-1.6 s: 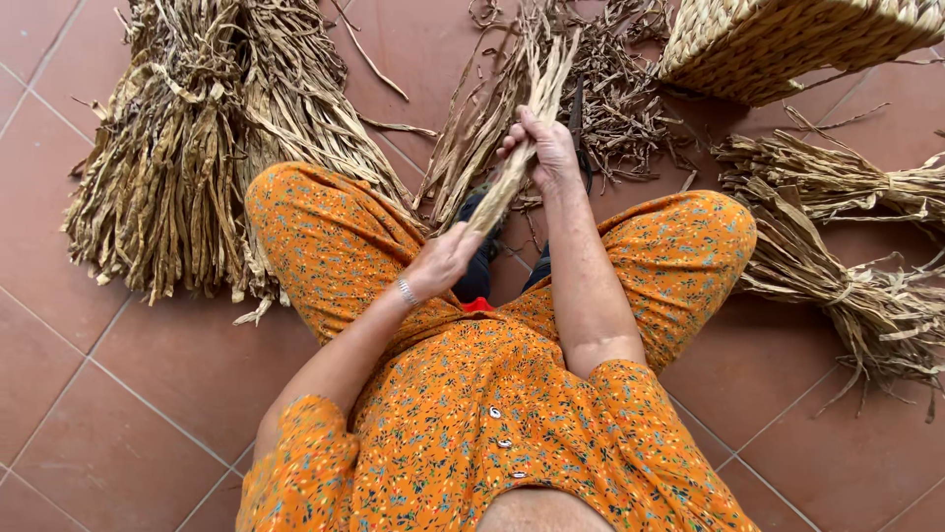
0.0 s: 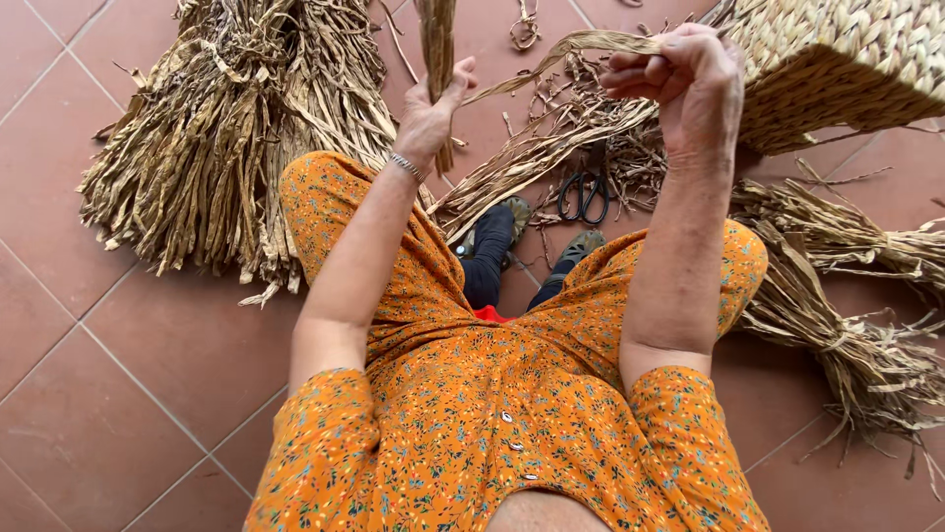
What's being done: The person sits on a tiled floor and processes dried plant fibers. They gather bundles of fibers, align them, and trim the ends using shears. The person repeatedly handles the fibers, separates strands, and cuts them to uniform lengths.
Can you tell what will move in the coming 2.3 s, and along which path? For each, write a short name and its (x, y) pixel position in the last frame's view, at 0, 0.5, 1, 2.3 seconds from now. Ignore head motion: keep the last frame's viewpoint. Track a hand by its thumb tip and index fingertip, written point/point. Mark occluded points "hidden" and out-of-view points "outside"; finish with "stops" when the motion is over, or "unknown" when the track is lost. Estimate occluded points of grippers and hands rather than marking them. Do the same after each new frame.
small bundle of dried fibers: (437, 52) (506, 91) (531, 87) (575, 73)
left hand: (466, 71)/(479, 74) (514, 118)/(531, 131) (551, 108)/(569, 114) (590, 83)/(588, 72)
right hand: (678, 44)/(662, 57) outside (608, 133)/(548, 112) (496, 139)/(491, 149)

